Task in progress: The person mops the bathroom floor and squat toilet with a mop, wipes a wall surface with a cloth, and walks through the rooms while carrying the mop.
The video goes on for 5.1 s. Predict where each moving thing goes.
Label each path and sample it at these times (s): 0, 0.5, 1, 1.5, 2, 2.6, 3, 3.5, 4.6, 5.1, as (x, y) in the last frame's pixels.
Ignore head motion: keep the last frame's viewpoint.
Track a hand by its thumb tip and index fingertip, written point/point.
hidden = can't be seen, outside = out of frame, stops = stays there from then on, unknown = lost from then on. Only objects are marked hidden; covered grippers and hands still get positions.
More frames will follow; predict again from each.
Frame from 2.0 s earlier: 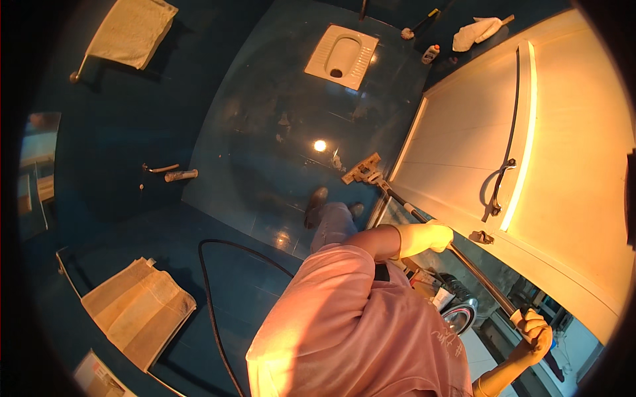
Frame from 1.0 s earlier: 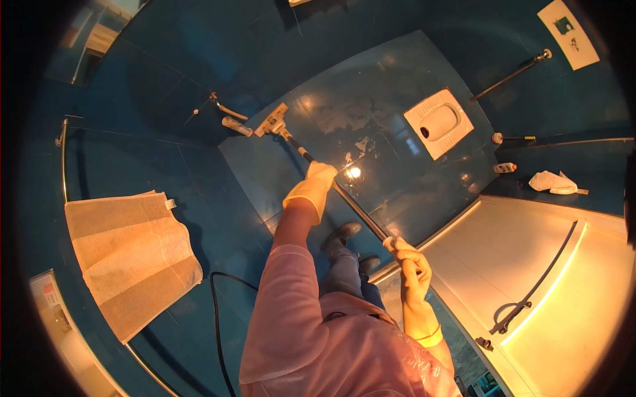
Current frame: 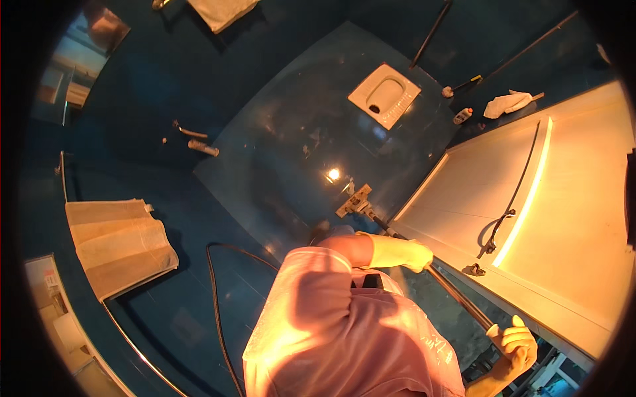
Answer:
flat mop with long metal handle: (401, 238) (317, 151) (250, 87) (248, 83) (256, 108) (241, 110) (247, 124) (254, 132) (285, 91) (288, 101)
left hand: (420, 272)/(421, 270) (352, 181)/(358, 176) (278, 112)/(285, 108) (267, 107)/(271, 101) (284, 135)/(284, 134) (248, 119)/(252, 123) (259, 140)/(263, 141) (277, 165)/(279, 165) (296, 129)/(303, 133) (308, 138)/(310, 141)
right hand: (525, 356)/(513, 356) (499, 247)/(479, 244) (286, 17)/(292, 33) (260, 45)/(272, 49) (331, 133)/(338, 116) (311, 183)/(319, 179) (354, 213)/(355, 202) (398, 254)/(404, 256) (338, 100)/(344, 96) (404, 169)/(411, 165)

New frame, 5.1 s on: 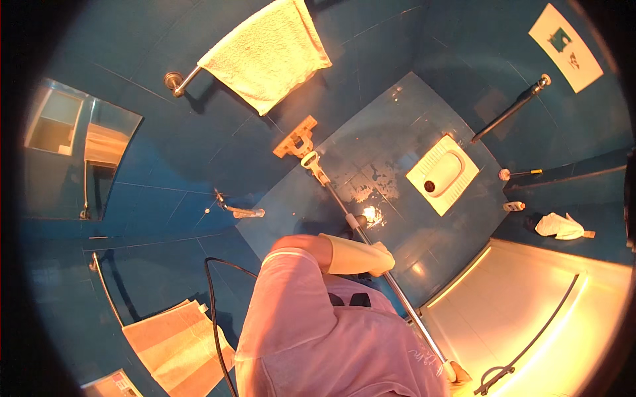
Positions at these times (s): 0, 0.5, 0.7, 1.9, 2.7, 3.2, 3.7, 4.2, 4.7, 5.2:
flat mop with long metal handle: (362, 236) (380, 249) (397, 228) (404, 173) (434, 195) (439, 154) (437, 129) (458, 136) (470, 154) (468, 125)
left hand: (373, 267)/(375, 269) (389, 286)/(391, 284) (405, 260)/(408, 259) (411, 211)/(414, 213) (443, 236)/(443, 236) (430, 170)/(431, 173) (423, 145)/(425, 147) (478, 169)/(476, 171) (480, 192)/(479, 193) (447, 144)/(445, 144)
right hand: (448, 366)/(455, 359) (459, 385)/(465, 376) (466, 369)/(468, 364) (507, 297)/(507, 297) (519, 334)/(518, 333) (516, 235)/(516, 228) (519, 183)/(518, 178) (571, 258)/(574, 247) (558, 278)/(556, 282) (543, 185)/(546, 183)

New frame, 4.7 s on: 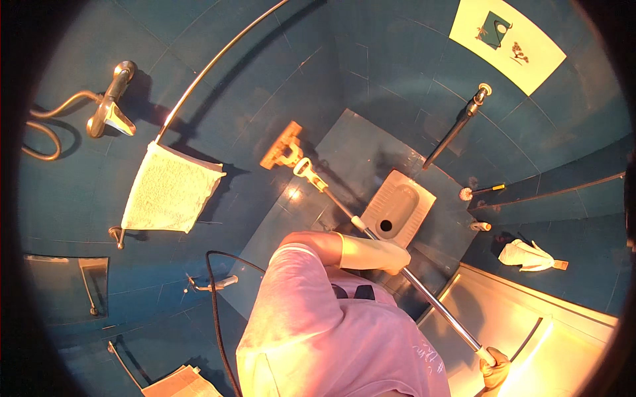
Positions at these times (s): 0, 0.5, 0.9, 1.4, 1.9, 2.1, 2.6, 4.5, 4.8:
flat mop with long metal handle: (372, 235) (377, 192) (368, 154) (353, 176) (354, 243) (355, 258) (354, 277) (339, 357) (322, 341)
left hand: (392, 269)/(394, 267) (367, 208)/(366, 208) (356, 183)/(356, 183) (362, 208)/(362, 207) (369, 273)/(372, 270) (365, 288)/(368, 285) (351, 273)/(354, 273) (366, 373)/(363, 370) (340, 355)/(342, 352)
right hand: (481, 357)/(485, 355) (452, 272)/(461, 266) (455, 195)/(463, 185) (451, 295)/(463, 288) (438, 377)/(444, 377) (413, 395)/outside (370, 391)/(383, 386) outside outside

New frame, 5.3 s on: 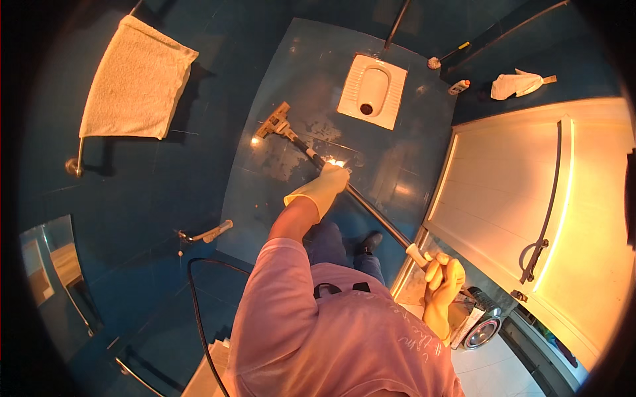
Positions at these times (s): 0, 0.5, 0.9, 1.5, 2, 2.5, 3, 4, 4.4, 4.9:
flat mop with long metal handle: (349, 188) (448, 264) (377, 240) (312, 241) (421, 268) (408, 278) (312, 290) (379, 310) (384, 289) (368, 292)
left hand: (341, 184)/(344, 183) (455, 281)/(453, 281) (401, 254)/(400, 251) (311, 222)/(310, 221) (439, 270)/(438, 270) (438, 280)/(436, 277) (313, 270)/(316, 265) (380, 275)/(374, 272) (408, 236)/(409, 231) (402, 248)/(403, 242)
right hand: (456, 263)/(440, 260) (545, 357)/(537, 350) (520, 311)/(513, 308) (417, 274)/(401, 278) (548, 316)/(537, 314) (561, 309)/(556, 296) (395, 323)/(382, 318) (426, 323)/(416, 322) (540, 322)/(512, 312) (556, 344)/(559, 310)

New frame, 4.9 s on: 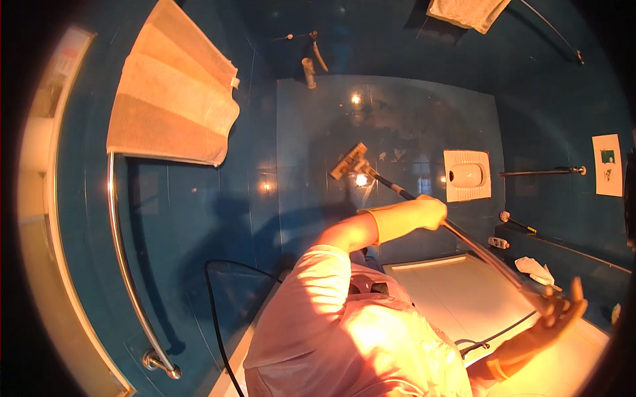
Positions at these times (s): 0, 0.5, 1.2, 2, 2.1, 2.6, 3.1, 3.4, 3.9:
flat mop with long metal handle: (414, 200) (388, 197) (399, 215) (375, 104) (371, 95) (358, 63) (354, 67) (374, 82) (435, 163)
left hand: (432, 224)/(435, 223) (377, 200)/(379, 200) (402, 248)/(403, 245) (368, 102)/(367, 110) (367, 99)/(369, 103) (359, 84)/(364, 86) (358, 81)/(360, 83) (372, 95)/(381, 90) (418, 152)/(430, 148)
right hand: (577, 308)/(578, 285) (481, 281)/(467, 274) (492, 334)/(491, 328) (424, 198)/(425, 197) (420, 176)/(420, 177) (378, 66)/(367, 56) (384, 104)/(386, 113) (458, 200)/(442, 231) (458, 389)/(436, 377)

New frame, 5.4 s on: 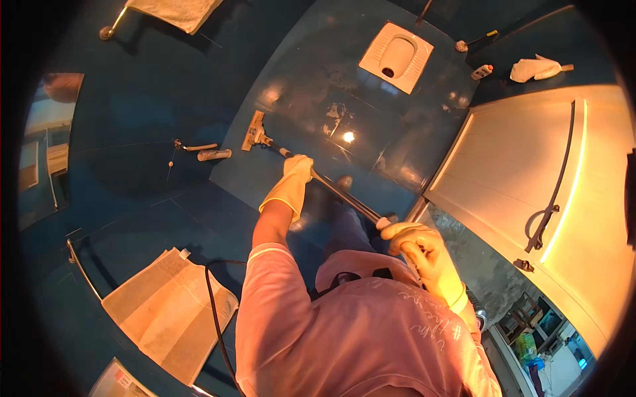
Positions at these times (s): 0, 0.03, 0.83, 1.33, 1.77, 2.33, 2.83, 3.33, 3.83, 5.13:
flat mop with long metal handle: (314, 174) (321, 178) (472, 259) (480, 230) (484, 237) (488, 296) (486, 298) (447, 289) (508, 281) (563, 302)
left hand: (310, 167)/(308, 164) (315, 174)/(312, 169) (461, 268)/(463, 266) (460, 214)/(464, 213) (467, 215)/(467, 214) (466, 265)/(466, 263) (471, 276)/(468, 274) (423, 261)/(422, 261) (488, 260)/(486, 257) (570, 224)/(568, 209)
right hand: (400, 246)/(395, 251) (411, 252)/(406, 257) (539, 366)/(529, 359) (519, 332)/(515, 318) (530, 338)/(524, 322) (546, 359)/(540, 347) (562, 335)/(556, 325) (531, 320)/(518, 319) (570, 303)/(562, 301) (578, 304)/(571, 306)

